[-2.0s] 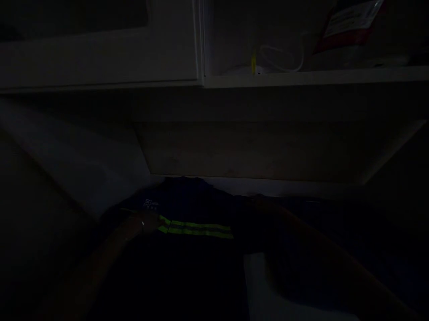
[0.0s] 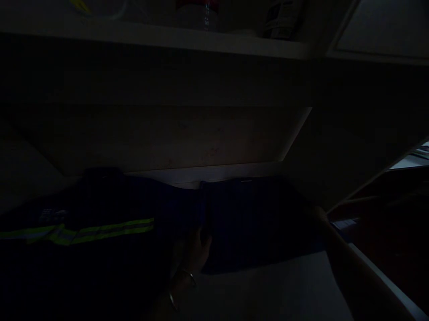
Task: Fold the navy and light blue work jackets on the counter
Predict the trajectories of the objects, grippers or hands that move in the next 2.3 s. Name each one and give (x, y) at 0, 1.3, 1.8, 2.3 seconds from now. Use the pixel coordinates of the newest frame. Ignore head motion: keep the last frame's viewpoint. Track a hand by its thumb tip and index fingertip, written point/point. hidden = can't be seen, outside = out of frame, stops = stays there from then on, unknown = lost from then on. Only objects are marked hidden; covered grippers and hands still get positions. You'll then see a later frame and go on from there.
light blue work jacket with thin reflective stripe: (258, 225) (260, 224) (271, 237) (290, 290)
right hand: (300, 204)/(301, 204) (309, 205)/(307, 205) unknown

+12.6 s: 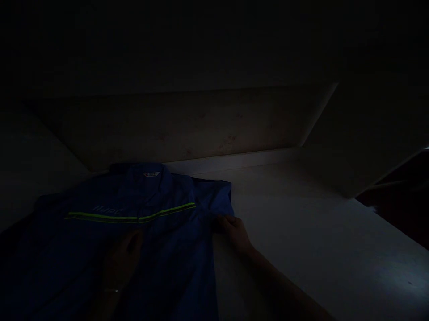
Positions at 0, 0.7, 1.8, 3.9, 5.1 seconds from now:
light blue work jacket with thin reflective stripe: (134, 250) (134, 253) (134, 251) (258, 296) (258, 284)
left hand: (142, 235)/(142, 233) (152, 239)/(152, 242) (152, 239)/(153, 242) outside (131, 244)/(133, 236)
right hand: (219, 216)/(224, 229) (216, 218)/(221, 232) (216, 219)/(221, 232) (321, 176)/(317, 177) (331, 317)/(312, 290)

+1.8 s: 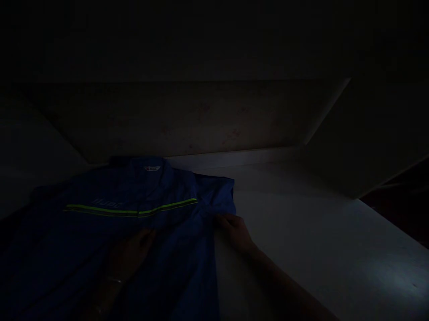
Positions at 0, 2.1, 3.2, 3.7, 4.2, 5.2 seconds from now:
light blue work jacket with thin reflective stripe: (134, 245) (261, 294) (260, 282) (254, 282) (249, 260) (243, 245)
left hand: (153, 233)/(153, 236) outside (131, 238)/(133, 230) (145, 220)/(140, 223) (146, 209)/(139, 208) (184, 184)/(179, 189)
right hand: (218, 216)/(223, 229) (329, 174)/(324, 176) (332, 316)/(314, 289) (332, 216)/(324, 218) (294, 174)/(295, 171) (258, 166)/(257, 167)

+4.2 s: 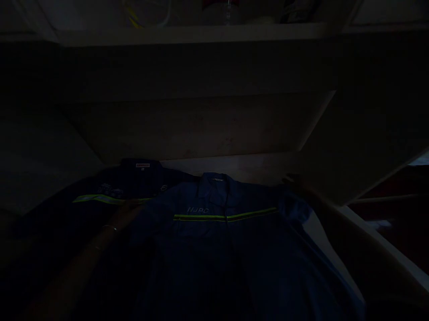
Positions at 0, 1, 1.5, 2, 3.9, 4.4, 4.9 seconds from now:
light blue work jacket with thin reflective stripe: (231, 254) (228, 242) (223, 229) (229, 239) (234, 239) (231, 239) (230, 236)
left hand: (147, 204)/(142, 203) (180, 185)/(176, 188) (167, 179)/(163, 180) unknown
right hand: (283, 180)/(286, 177) (250, 171)/(250, 171) (238, 165)/(240, 164) (211, 233)/(206, 225) unknown

